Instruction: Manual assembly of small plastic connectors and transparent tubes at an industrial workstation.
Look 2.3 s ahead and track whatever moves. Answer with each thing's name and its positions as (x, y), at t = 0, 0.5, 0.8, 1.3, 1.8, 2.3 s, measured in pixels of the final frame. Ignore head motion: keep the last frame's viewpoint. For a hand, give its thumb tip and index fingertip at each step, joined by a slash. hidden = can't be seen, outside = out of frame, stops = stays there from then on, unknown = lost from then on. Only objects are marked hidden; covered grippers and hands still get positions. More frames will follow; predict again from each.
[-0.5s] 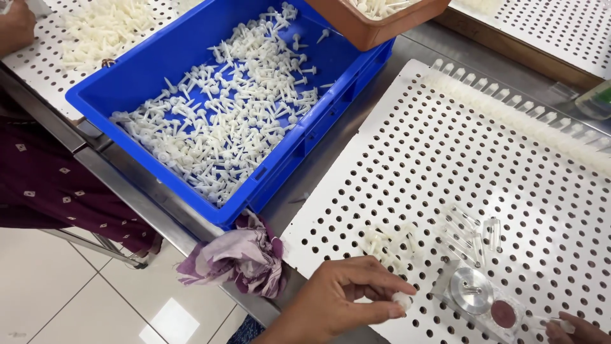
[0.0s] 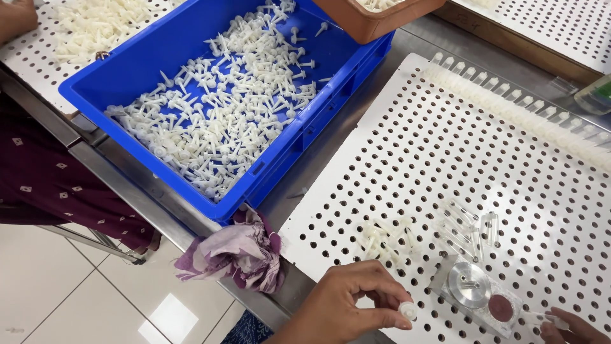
white plastic connector: (408, 311) hidden hidden hidden (430, 321) (429, 317)
transparent tube with white cap: (540, 319) (534, 325) (524, 316) (522, 310) (467, 343) (462, 336)
left hand: (402, 327)/(403, 309) (376, 295)/(366, 286) (360, 284)/(366, 279) (369, 279)/(376, 268) (411, 314)/(422, 312) (419, 322)/(422, 312)
right hand: (547, 318)/(554, 315) (553, 339)/(554, 327) (534, 336)/(535, 316) (525, 321)/(536, 305) outside/(489, 330) (486, 328)/(472, 340)

